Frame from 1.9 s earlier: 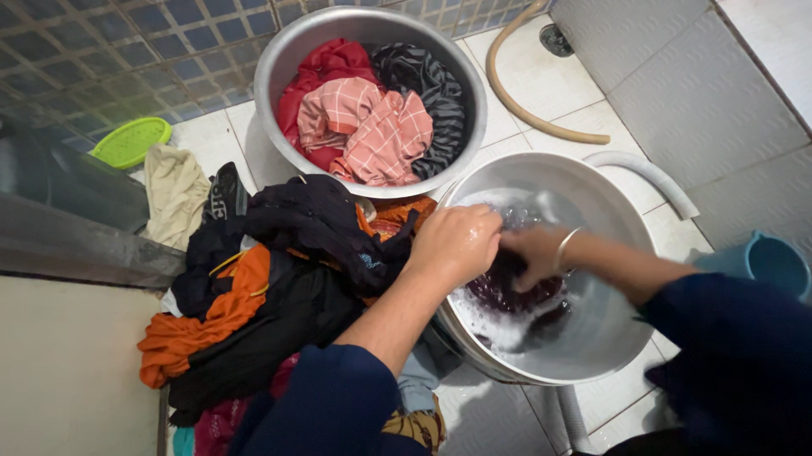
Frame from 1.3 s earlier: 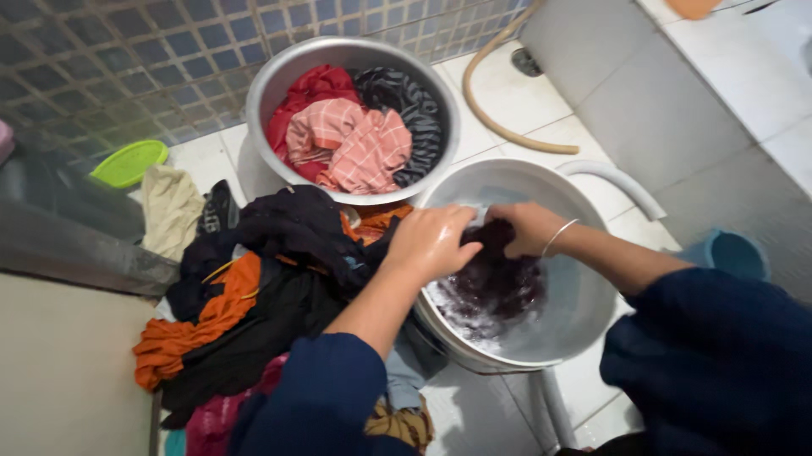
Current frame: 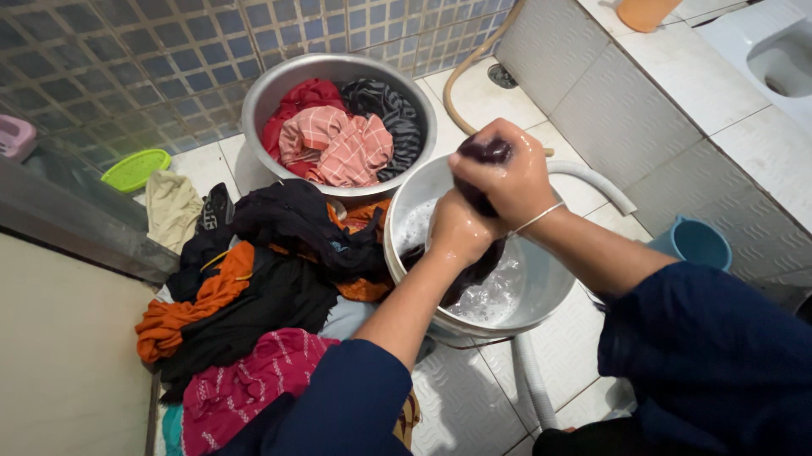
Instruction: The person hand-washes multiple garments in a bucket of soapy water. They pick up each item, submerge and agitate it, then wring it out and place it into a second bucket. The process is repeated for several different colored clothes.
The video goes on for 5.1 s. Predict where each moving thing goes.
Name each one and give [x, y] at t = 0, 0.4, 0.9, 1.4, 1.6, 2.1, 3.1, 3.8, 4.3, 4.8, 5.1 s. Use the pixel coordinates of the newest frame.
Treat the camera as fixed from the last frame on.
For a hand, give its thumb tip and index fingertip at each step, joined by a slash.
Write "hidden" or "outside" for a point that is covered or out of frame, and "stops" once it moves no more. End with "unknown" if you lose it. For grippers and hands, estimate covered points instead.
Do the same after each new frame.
dark maroon garment: [480, 209] [458, 210] [525, 161] [512, 231] [467, 233] [444, 223] [447, 221] [456, 234] [443, 212] [295, 257] [291, 262]
left hand: [513, 222]/[492, 205] [481, 185]/[475, 179] [544, 218]/[507, 131] [466, 174]/[469, 164] [457, 167]/[467, 155] [447, 179]/[453, 169] [462, 195]/[466, 186] [473, 182]/[474, 172] [410, 171]/[408, 162] [304, 236]/[270, 183] [305, 251]/[271, 194]
right hand: [458, 163]/[475, 156] [481, 175]/[464, 135] [463, 211]/[455, 167] [455, 181]/[462, 152] [447, 232]/[434, 216] [512, 158]/[483, 159] [508, 144]/[474, 155] [504, 157]/[484, 168] [498, 148]/[462, 164] [444, 214]/[454, 207] [418, 226]/[428, 221]

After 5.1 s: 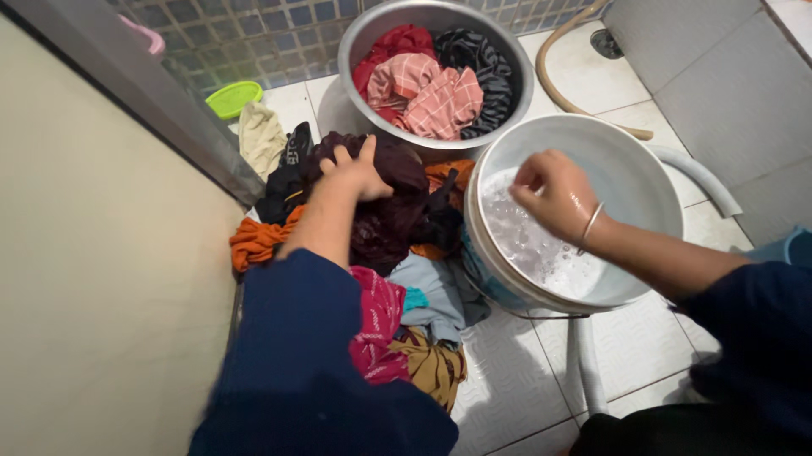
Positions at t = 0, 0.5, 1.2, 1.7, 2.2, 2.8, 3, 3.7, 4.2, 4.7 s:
dark maroon garment: [378, 203] [375, 182] stops
magenta garment with white stripes: [376, 323] [366, 317] [509, 174] [538, 239] [563, 208] [555, 232] [544, 236] [547, 267] [553, 219] [544, 240]
left hand: [392, 196]/[371, 135] [381, 149]/[361, 131] [458, 93]/[458, 92] [512, 193]/[509, 175] [519, 188]/[516, 188] stops
right hand: [514, 190]/[525, 187] [358, 345]/[323, 336] [572, 190]/[565, 133] [570, 244]/[563, 219] [533, 279]/[507, 252] [590, 233]/[579, 224] [569, 209]/[549, 181] [531, 232]/[531, 225] [540, 270]/[542, 258] [549, 230]/[540, 219]

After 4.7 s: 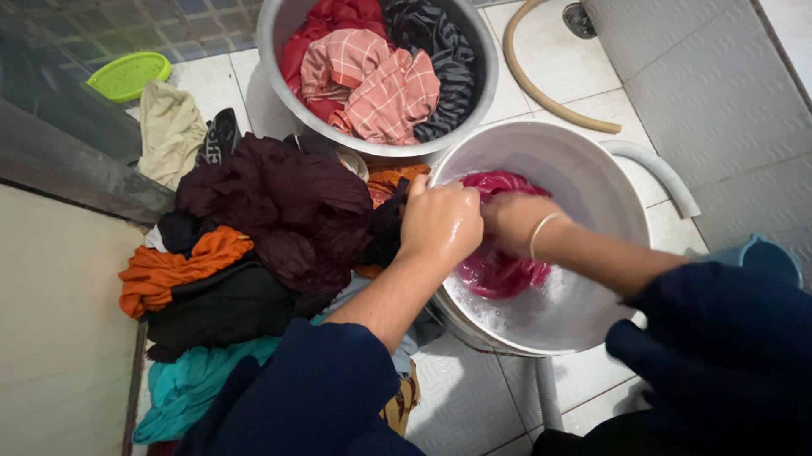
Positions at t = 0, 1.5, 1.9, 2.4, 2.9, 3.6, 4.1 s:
magenta garment with white stripes: [500, 247] [535, 221] [511, 233] [498, 212] [561, 223] [560, 191] [547, 227]
left hand: [467, 208]/[466, 210] [471, 208]/[469, 212] [472, 206]/[469, 207] [469, 206]/[468, 211] [589, 238]/[566, 116] [586, 139]/[598, 131] [622, 204]/[630, 183]
right hand: [503, 242]/[494, 228] [497, 252]/[493, 239] [506, 251]/[480, 205] [485, 269]/[476, 247] [587, 162]/[570, 143] [577, 165]/[677, 31] [593, 113]/[599, 116]

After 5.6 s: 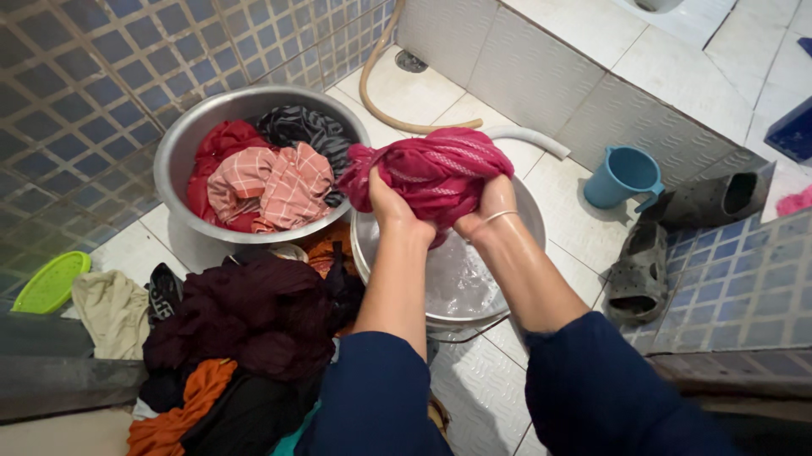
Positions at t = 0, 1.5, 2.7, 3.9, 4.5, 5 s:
magenta garment with white stripes: [434, 174] [424, 174] [379, 191] [242, 331] stops
teal garment: [294, 437] [294, 437] [294, 437] [294, 437] outside [318, 352]
left hand: [375, 159]/[409, 143] [404, 151]/[407, 142] [334, 169]/[358, 157] [155, 288]/[146, 274] [138, 293]/[133, 290] [323, 365]/[332, 338]
right hand: [477, 144]/[454, 141] [488, 148]/[435, 149] [425, 147]/[397, 149] [301, 453]/[300, 431] outside/[307, 451] [357, 270]/[367, 269]

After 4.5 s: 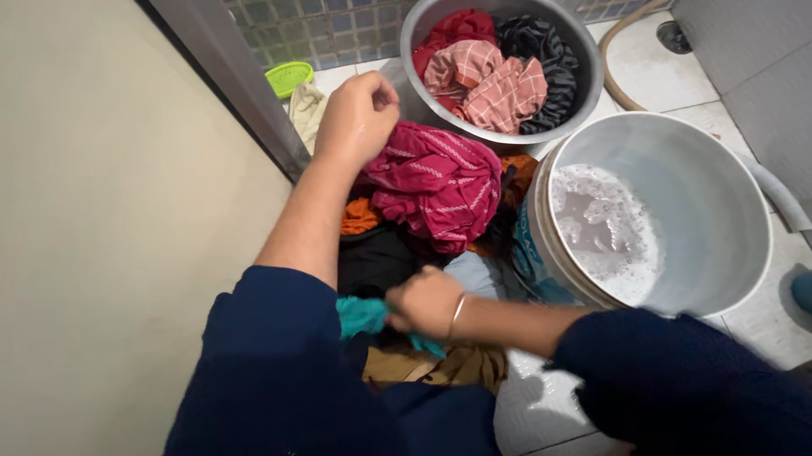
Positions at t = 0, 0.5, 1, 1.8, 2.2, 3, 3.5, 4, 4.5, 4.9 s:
teal garment: [374, 319] [491, 234] [581, 155] [623, 246] [633, 229] [620, 275] [632, 217] [580, 256] [613, 230] [610, 240]
left hand: [393, 105]/[390, 101] [480, 244]/[485, 236] [585, 132]/[587, 117] [615, 196]/[598, 197] [616, 195]/[602, 200] [615, 189]/[600, 195] stops
right hand: [392, 320]/[406, 304] [567, 187]/[568, 195] [680, 162]/[660, 133] [624, 257]/[610, 204] [586, 284]/[574, 267] [593, 263]/[588, 236] [648, 225]/[653, 187] [563, 242]/[556, 231] [599, 262]/[586, 246] [596, 249]/[600, 234]

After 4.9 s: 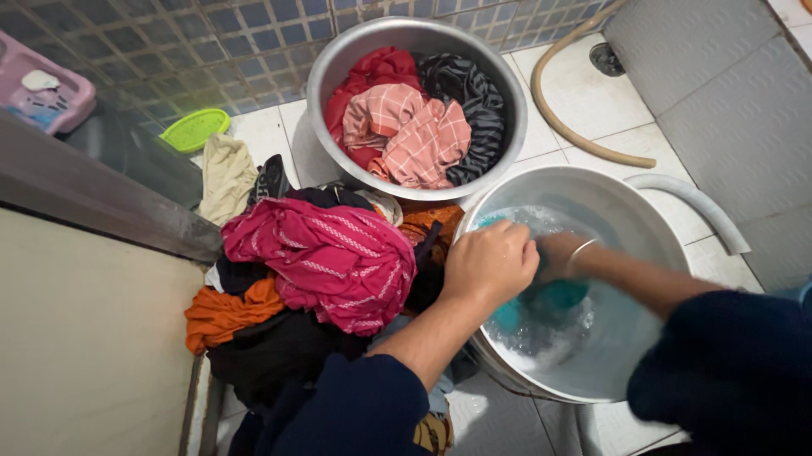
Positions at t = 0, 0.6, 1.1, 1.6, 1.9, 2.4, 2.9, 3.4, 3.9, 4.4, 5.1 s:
teal garment: [535, 294] [501, 314] [569, 262] [620, 183] [657, 163] [613, 195] [595, 226] [590, 249] [584, 232] [560, 276] [609, 228]
left hand: [531, 242]/[518, 248] [530, 243]/[517, 247] [561, 280]/[535, 205] [596, 264]/[525, 166] [557, 226]/[549, 199] [542, 236]/[543, 167] [627, 203]/[639, 155] [578, 183]/[578, 137] [598, 170]/[591, 168] [595, 185]/[599, 195] [633, 271]/[613, 203]
right hand: [531, 284]/[535, 266] [517, 300]/[512, 287] [621, 215]/[613, 190] [764, 144]/[774, 102] outside [782, 188]/[770, 188] [556, 285]/[566, 201] [567, 258]/[581, 216] [559, 246]/[616, 192] [540, 289]/[534, 245] [589, 212]/[596, 180]

